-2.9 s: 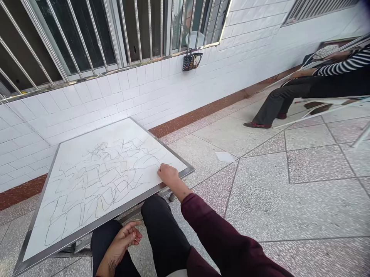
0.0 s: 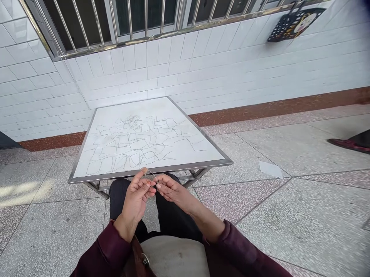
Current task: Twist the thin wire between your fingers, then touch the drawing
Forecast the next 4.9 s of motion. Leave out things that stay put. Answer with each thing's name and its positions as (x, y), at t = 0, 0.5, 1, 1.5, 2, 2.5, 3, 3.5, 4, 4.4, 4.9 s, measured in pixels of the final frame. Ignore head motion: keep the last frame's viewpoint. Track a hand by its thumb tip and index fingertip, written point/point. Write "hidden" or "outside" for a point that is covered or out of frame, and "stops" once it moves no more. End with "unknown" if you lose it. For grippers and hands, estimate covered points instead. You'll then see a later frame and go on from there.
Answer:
thin wire piece: (153, 176) (147, 174) (147, 175) (146, 174) (145, 175) (136, 176) (139, 176) (143, 179) (147, 180) (143, 180) (146, 180)
left hand: (151, 183)/(146, 169) (143, 178)/(137, 167) (143, 178)/(138, 168) (148, 181)/(141, 168) (148, 181)/(141, 168) (139, 177)/(131, 166) (143, 180)/(136, 169) (146, 182)/(139, 170) (147, 182)/(143, 171) (142, 178)/(136, 170) (146, 181)/(141, 173)
right hand: (156, 183)/(154, 183) (151, 187)/(152, 191) (152, 188)/(148, 190) (152, 185)/(150, 191) (150, 185)/(149, 196) (155, 189)/(147, 189) (150, 191)/(147, 193) (149, 191)/(153, 198) (151, 190)/(153, 194) (151, 187)/(147, 184) (148, 189)/(149, 186)

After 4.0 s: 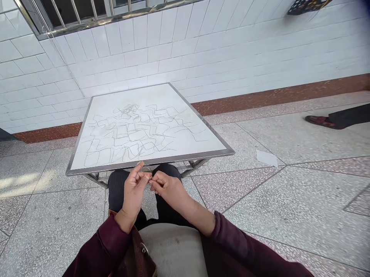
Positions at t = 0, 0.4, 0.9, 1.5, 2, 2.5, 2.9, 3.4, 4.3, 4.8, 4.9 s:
left hand: (147, 174)/(143, 163) (141, 171)/(135, 161) (146, 173)/(140, 164) (146, 175)/(144, 165) (147, 176)/(146, 168) (149, 177)/(147, 169) (148, 177)/(146, 169) (147, 176)/(144, 168) (147, 179)/(145, 172) (146, 178)/(143, 168) (147, 179)/(145, 168)
right hand: (151, 181)/(153, 186) (151, 179)/(147, 176) (148, 181)/(149, 177) (152, 181)/(152, 179) (151, 179)/(150, 184) (151, 179)/(150, 185) (150, 180)/(150, 185) (151, 179)/(151, 181) (151, 180)/(152, 182) (151, 182)/(150, 183) (151, 183)/(148, 184)

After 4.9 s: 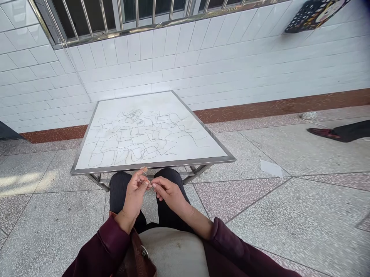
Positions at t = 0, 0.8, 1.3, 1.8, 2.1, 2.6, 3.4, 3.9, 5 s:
thin wire piece: (149, 178) (149, 182) (151, 181) (149, 180) (149, 178) (149, 179) (148, 184) (151, 185) (151, 187)
left hand: (150, 180)/(148, 170) (153, 183)/(150, 173) (155, 186)/(150, 177) (155, 189)/(150, 177) (155, 190)/(149, 178) (153, 187)/(149, 178) (152, 190)/(145, 174) (151, 192)/(145, 174) (153, 194)/(148, 176)
right hand: (153, 185)/(150, 186) (152, 187)/(151, 190) (154, 187)/(151, 184) (155, 187)/(151, 184) (156, 187)/(151, 183) (154, 189)/(151, 185) (154, 182)/(148, 179) (158, 178)/(149, 180) (161, 181)/(153, 185)

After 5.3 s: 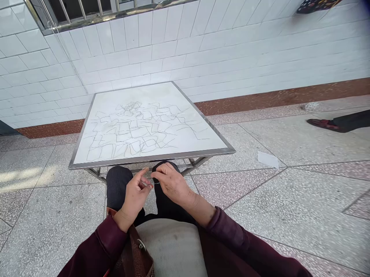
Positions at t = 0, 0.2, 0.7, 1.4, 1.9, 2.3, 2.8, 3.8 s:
left hand: (151, 185)/(148, 169) (153, 185)/(150, 170) (154, 185)/(148, 166) (156, 185)/(151, 166) (155, 186)/(152, 170) (154, 186)/(151, 170) (153, 184)/(149, 170) (150, 176)/(145, 167)
right hand: (160, 174)/(151, 179) (159, 175)/(151, 180) (159, 178)/(152, 174) (164, 176)/(154, 178) (161, 177)/(153, 180) (154, 178)/(151, 180) (155, 173)/(153, 174) (158, 168)/(154, 167)

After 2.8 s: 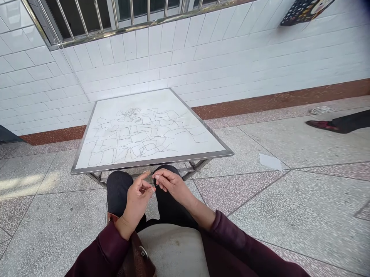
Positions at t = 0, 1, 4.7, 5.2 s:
thin wire piece: (153, 182) (151, 176) (184, 133) hidden
left hand: (154, 187)/(149, 173) (150, 179)/(145, 170) unknown
right hand: (155, 175)/(153, 177) (158, 171)/(154, 170) (186, 132)/(184, 132) (187, 128)/(187, 130)

